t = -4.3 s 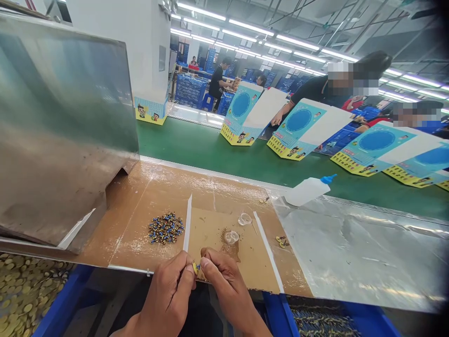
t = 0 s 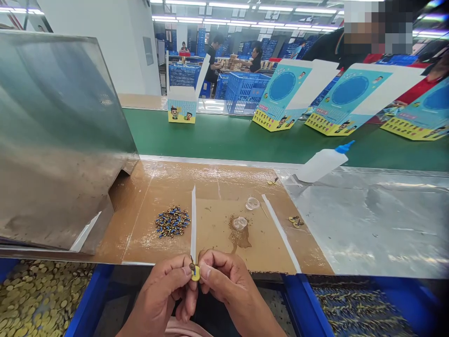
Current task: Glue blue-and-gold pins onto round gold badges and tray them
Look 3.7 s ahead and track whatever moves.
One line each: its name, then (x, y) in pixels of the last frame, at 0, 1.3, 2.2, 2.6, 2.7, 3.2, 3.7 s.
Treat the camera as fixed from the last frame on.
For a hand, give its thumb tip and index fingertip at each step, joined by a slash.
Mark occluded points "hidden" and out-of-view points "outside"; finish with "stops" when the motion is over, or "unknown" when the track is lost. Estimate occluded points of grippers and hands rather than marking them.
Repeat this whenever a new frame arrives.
round gold badge with blue-and-gold pin: (195, 272) (198, 263) (199, 263) (197, 260) (201, 261) (215, 265) (219, 270)
left hand: (191, 263)/(194, 289) (191, 267)/(198, 280) (191, 268)/(201, 275) (190, 264)/(199, 281) (187, 259)/(195, 279) (205, 260)/(206, 281) (211, 265)/(211, 287)
right hand: (200, 265)/(205, 285) (209, 266)/(201, 270) (209, 266)/(199, 273) (208, 260)/(204, 272) (210, 253)/(212, 269) (220, 253)/(229, 271) (226, 263)/(235, 278)

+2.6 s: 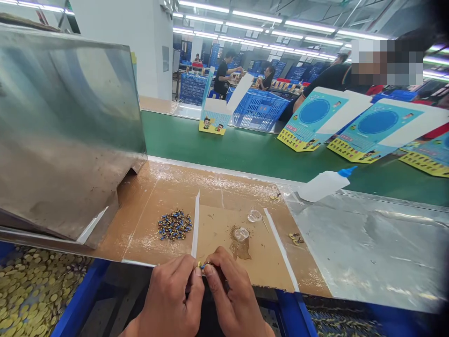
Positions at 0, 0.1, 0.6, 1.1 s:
round gold badge with blue-and-gold pin: (201, 267) (204, 268) (218, 274) (220, 280)
left hand: (193, 269)/(200, 288) (191, 264)/(196, 286) (208, 268)/(206, 289) (213, 274)/(210, 295)
right hand: (212, 268)/(207, 279) (214, 261)/(215, 277) (224, 262)/(231, 281) (229, 272)/(236, 289)

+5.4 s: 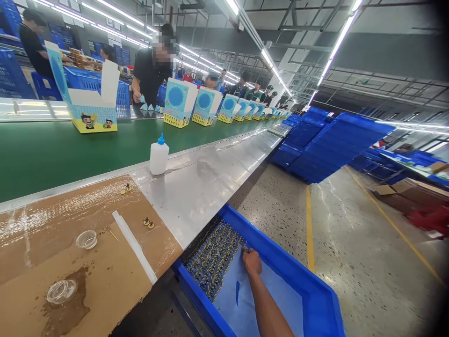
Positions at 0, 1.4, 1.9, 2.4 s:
right hand: (241, 249)/(245, 252) outside outside outside

